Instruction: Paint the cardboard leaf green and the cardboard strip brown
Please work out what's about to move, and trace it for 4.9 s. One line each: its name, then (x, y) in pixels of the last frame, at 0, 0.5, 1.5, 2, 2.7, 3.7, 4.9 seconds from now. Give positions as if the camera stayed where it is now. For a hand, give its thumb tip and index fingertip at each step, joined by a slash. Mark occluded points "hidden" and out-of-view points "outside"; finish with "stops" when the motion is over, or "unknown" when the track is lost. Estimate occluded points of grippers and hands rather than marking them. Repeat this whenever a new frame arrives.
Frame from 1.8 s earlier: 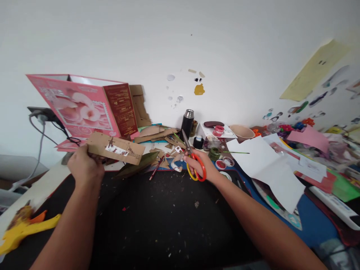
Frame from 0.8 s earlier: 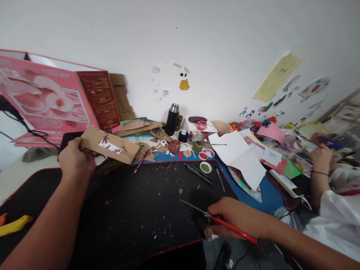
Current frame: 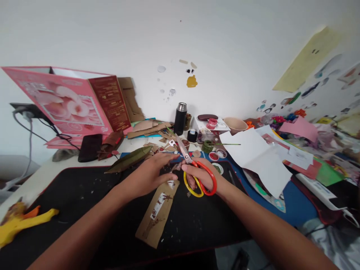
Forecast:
brown cardboard strip with torn label: (158, 209) (161, 204) (161, 204) (161, 204) (161, 215) (140, 151) (143, 144)
red and yellow scissors: (193, 168) (208, 154) (197, 161) (191, 160) (185, 178) (184, 176) (185, 181)
bunch of small cardboard scraps: (175, 167) (192, 222) hidden hidden hidden hidden hidden
left hand: (177, 173)/(181, 161) (199, 201)/(203, 205) (210, 225)/(209, 227) unknown
right hand: (180, 166)/(182, 171) (196, 147)/(198, 159) (183, 157)/(190, 167) (179, 158)/(185, 167) (174, 180)/(184, 178) (179, 171)/(180, 169) (166, 147)/(168, 156)

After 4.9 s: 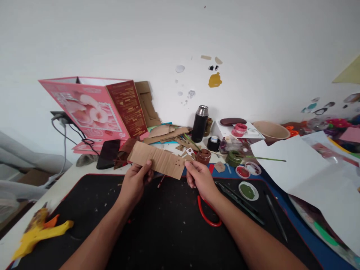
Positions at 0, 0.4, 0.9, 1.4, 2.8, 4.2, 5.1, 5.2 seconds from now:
brown cardboard strip with torn label: (157, 160) (160, 162) (161, 163) (160, 162) (165, 163) (159, 167) (170, 163) (171, 163)
left hand: (153, 160)/(148, 174) (155, 162)/(149, 174) (156, 163)/(150, 175) (152, 161)/(147, 174) (157, 166)/(152, 176) (170, 176)/(163, 192) (169, 175)/(163, 186) (170, 173)/(163, 187)
right hand: (184, 160)/(185, 171) (190, 159)/(191, 171) (188, 161)/(189, 169) (187, 163)/(188, 171) (187, 166)/(188, 173) (177, 176)/(178, 181) (178, 173)/(178, 177) (178, 172)/(177, 176)

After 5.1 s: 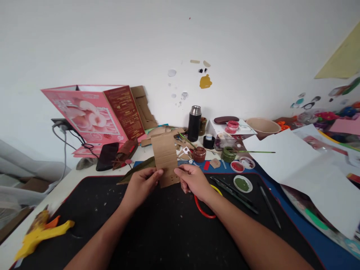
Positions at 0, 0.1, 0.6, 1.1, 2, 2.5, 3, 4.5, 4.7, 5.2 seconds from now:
brown cardboard strip with torn label: (165, 159) (166, 159) (168, 155) (171, 154) (171, 155) (171, 158) (173, 158) stops
left hand: (165, 171)/(160, 182) (166, 169)/(160, 184) (169, 169)/(168, 176) (169, 169)/(169, 175) (168, 169)/(168, 179) (169, 169)/(167, 174) (169, 169)/(167, 179) (170, 170)/(166, 175) (170, 171)/(167, 177) (173, 171)/(169, 178)

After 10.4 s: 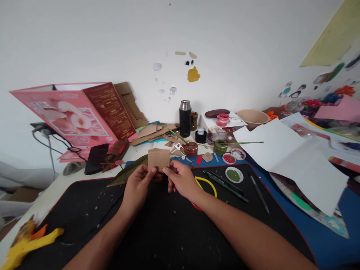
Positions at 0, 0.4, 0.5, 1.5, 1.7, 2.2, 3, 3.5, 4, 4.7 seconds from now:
right hand: (162, 168)/(164, 171) (165, 165)/(165, 168) (167, 163)/(167, 166) (164, 167)/(165, 170) (164, 167)/(164, 171) (167, 163)/(168, 168) (166, 165)/(167, 170) (167, 161)/(168, 167) (164, 163)/(166, 170) (165, 164)/(165, 170)

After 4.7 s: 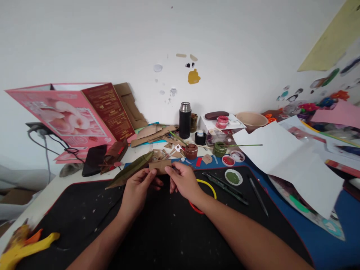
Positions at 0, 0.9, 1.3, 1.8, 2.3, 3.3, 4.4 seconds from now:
brown cardboard strip with torn label: (160, 167) (162, 169) (148, 152) (161, 155) (155, 157) (153, 155) (159, 158)
left hand: (158, 170)/(157, 175) (160, 171)/(159, 179) (146, 170)/(148, 167) (151, 176)/(155, 167) (161, 175)/(157, 181) (162, 171)/(158, 176) (162, 173)/(160, 178)
right hand: (164, 166)/(165, 172) (166, 164)/(168, 173) (173, 160)/(169, 166) (164, 167)/(168, 176) (161, 171)/(165, 177) stops

